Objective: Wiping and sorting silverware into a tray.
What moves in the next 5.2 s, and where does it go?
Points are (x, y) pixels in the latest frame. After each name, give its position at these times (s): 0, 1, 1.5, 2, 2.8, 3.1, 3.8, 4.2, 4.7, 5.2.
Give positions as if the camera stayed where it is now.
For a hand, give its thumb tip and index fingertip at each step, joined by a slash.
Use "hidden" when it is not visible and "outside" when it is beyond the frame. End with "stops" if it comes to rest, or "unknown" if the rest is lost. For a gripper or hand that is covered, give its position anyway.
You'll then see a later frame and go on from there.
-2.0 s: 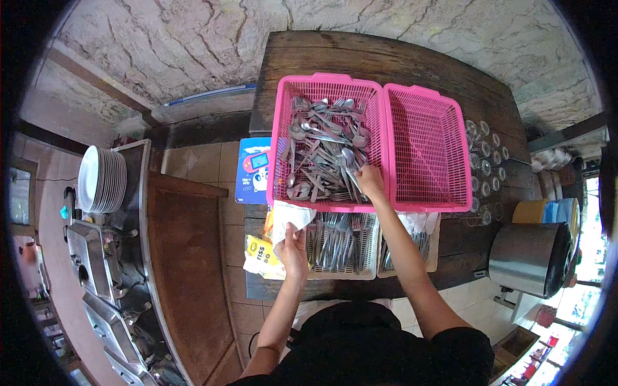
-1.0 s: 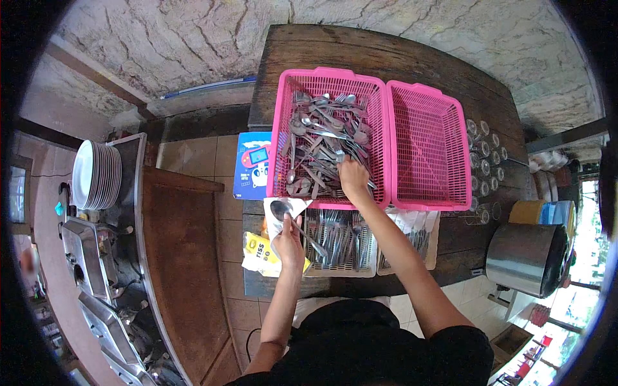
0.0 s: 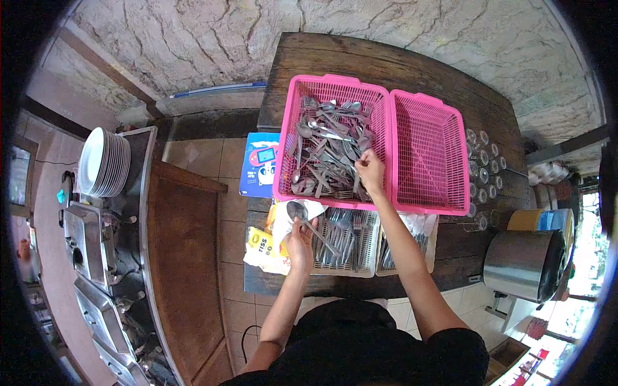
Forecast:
white paper napkin: (292, 216) (314, 224) (326, 228) (322, 231) (316, 238) (330, 226) (354, 256) (348, 243) (350, 248) (337, 242)
metal spoon: (311, 226) (315, 231) (321, 238) (329, 232) (335, 239) (359, 226) hidden hidden hidden hidden
metal fork: (358, 159) (323, 237) (327, 240) (331, 236) (336, 242) (362, 228) hidden hidden hidden hidden
left hand: (295, 220)/(299, 218) (311, 231)/(318, 237) (317, 236)/(323, 246) (309, 239)/(320, 240) (329, 241)/(330, 242) (306, 241)/(308, 232) (341, 269)/(320, 216) (358, 253)/(355, 234) (363, 266)/(360, 250) (334, 230)/(339, 227)
right hand: (358, 162)/(363, 159) (328, 247)/(329, 242) (333, 254)/(338, 247) (338, 254)/(342, 236) (342, 249)/(343, 236) (367, 239)/(369, 227) (386, 266)/(370, 268) (395, 247)/(381, 242) (383, 234)/(373, 223) (353, 266)/(357, 259)

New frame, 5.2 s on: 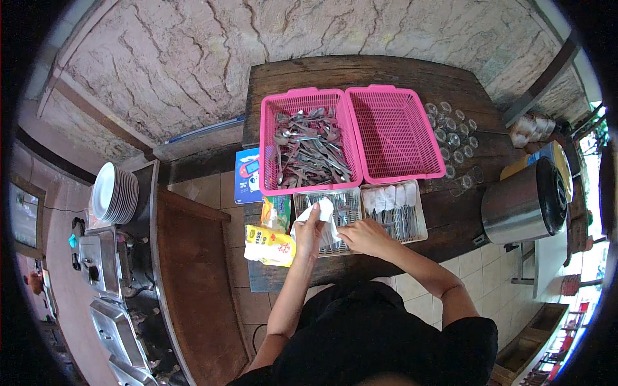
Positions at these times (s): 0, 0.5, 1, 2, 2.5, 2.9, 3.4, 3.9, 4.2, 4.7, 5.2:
white paper napkin: (321, 218) (318, 233) (320, 226) (323, 226) (328, 232) (329, 228) (328, 240) (325, 255) (325, 244) (325, 231) (336, 228)
left hand: (315, 206)/(320, 205) (290, 223)/(288, 204) (327, 256)/(323, 221) (339, 237)/(344, 230) (323, 220)/(334, 225) (307, 234)/(303, 223) (292, 236)/(291, 218) (325, 251)/(332, 247) (327, 251)/(324, 248) (332, 252)/(328, 251) (341, 248)/(342, 238)
right hand: (341, 238)/(344, 232) (345, 239)/(349, 243) (353, 229)/(354, 236) (349, 228)/(352, 221) (344, 245)/(346, 237) (350, 238)/(356, 237) (349, 249)/(355, 253) (349, 260)/(354, 265) (350, 254)/(349, 254) (352, 244)/(349, 234) (357, 247)/(357, 243)

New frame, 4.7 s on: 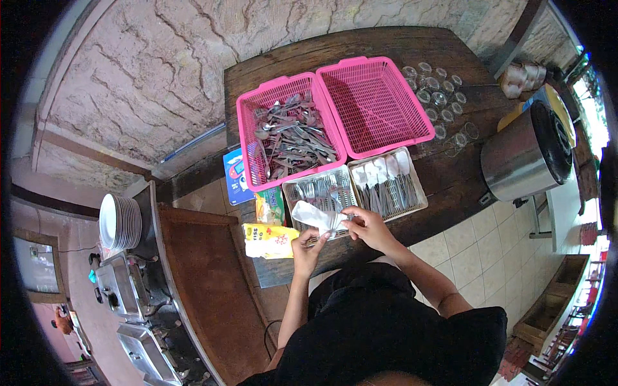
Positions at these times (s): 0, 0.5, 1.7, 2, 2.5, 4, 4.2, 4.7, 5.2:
white paper napkin: (315, 216) (325, 211) (388, 176) (385, 167) (386, 168) hidden hidden hidden hidden
white paper napkin: hidden hidden hidden hidden hidden (267, 247) (270, 248) (277, 230) (286, 209)
left hand: (327, 235)/(323, 236) (333, 230)/(333, 220) (388, 178)/(383, 178) (387, 169)/(378, 168) (385, 171)/(378, 170) (276, 249)/(269, 244) (273, 250)/(263, 244) (272, 239)/(252, 233) (273, 223)/(267, 213)
right hand: (343, 224)/(340, 215) (349, 227)/(349, 222) (397, 177)/(397, 170) (391, 170)/(391, 165) (391, 171)/(396, 167) (283, 242)/(278, 236) (280, 239)/(279, 236) (285, 216)/(284, 218) (303, 198)/(294, 201)

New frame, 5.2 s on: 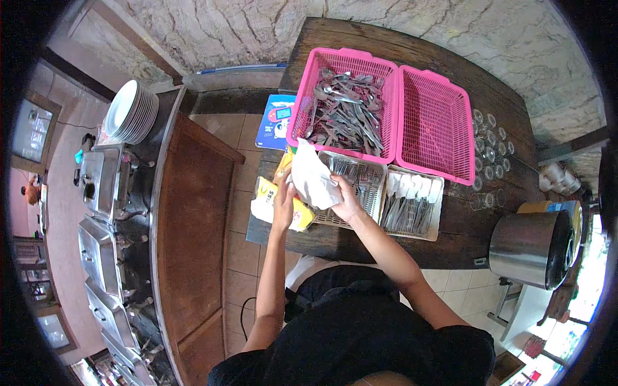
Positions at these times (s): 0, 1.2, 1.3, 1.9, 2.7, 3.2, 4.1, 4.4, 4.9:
white paper napkin: (313, 178) (339, 184) (351, 186) (348, 183) (317, 167) (290, 156) (294, 145) (295, 146) (299, 148)
metal spoon: hidden hidden hidden hidden hidden hidden (311, 149) (310, 161) (317, 165)
left hand: (295, 185)/(292, 172) (312, 182)/(333, 176) (324, 182)/(341, 178) (333, 185)/(340, 180) (301, 168)/(308, 163) (287, 161)/(293, 162) (301, 151)/(301, 152) (300, 152)/(302, 156) (306, 155)/(307, 155)
right hand: (335, 176)/(323, 173) (355, 197)/(354, 197) (357, 199)/(357, 200) (362, 172)/(361, 172) (342, 169)/(342, 174) (318, 129)/(314, 128) (311, 159)/(314, 158) (352, 125)/(357, 124) (368, 123)/(372, 121)

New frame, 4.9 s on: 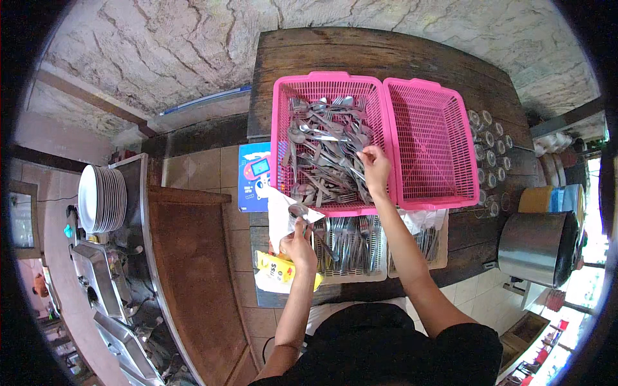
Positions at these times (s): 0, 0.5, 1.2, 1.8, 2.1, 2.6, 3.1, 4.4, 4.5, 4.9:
white paper napkin: (287, 214) (307, 220) (318, 245) (318, 252) (315, 250) (316, 255) (313, 254) (346, 282) (350, 275) (363, 272)
metal spoon: (312, 229) (333, 241) (332, 255) (331, 255) (333, 257) (340, 254) (333, 256) hidden hidden hidden
metal fork: (359, 159) (336, 235) (335, 256) (335, 256) (337, 259) (343, 257) (336, 258) hidden hidden hidden
left hand: (297, 221)/(298, 220) (315, 232)/(315, 225) (325, 253)/(327, 255) (327, 256)/(327, 259) (322, 257)/(324, 257) (324, 266)/(333, 258) (331, 259)/(331, 254) (356, 273)/(343, 237) (363, 275)/(355, 245) (367, 294)/(363, 277)
right hand: (357, 158)/(361, 156) (332, 240)/(335, 235) (342, 264)/(338, 261) (343, 264)/(337, 260) (348, 272)/(349, 263) (353, 272)/(354, 259) (349, 273)/(356, 252) (396, 291)/(381, 299) (399, 288)/(385, 294) (409, 253)/(398, 248)

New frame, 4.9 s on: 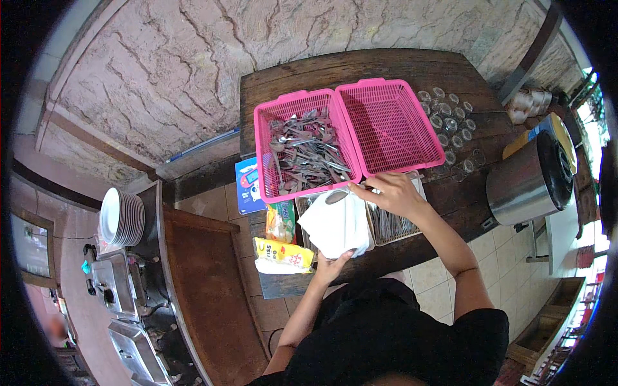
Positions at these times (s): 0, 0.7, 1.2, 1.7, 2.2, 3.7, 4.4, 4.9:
white paper napkin: (336, 224) (326, 220) (326, 222) (333, 242) (341, 226) (335, 223) (333, 225) (328, 222)
left hand: (350, 251)/(344, 237) (299, 209)/(311, 202) (305, 232)/(292, 210) (338, 262)/(333, 227) (343, 254)/(343, 249) (305, 234)/(300, 213) (339, 239)/(338, 234) (342, 235)/(340, 233)
right hand: (368, 194)/(352, 187) (355, 240)/(356, 233) (356, 236)/(361, 236) (363, 237)/(366, 244) (368, 214)/(372, 219) (361, 233)/(368, 233) (362, 229)/(366, 233) (354, 231)/(364, 230)

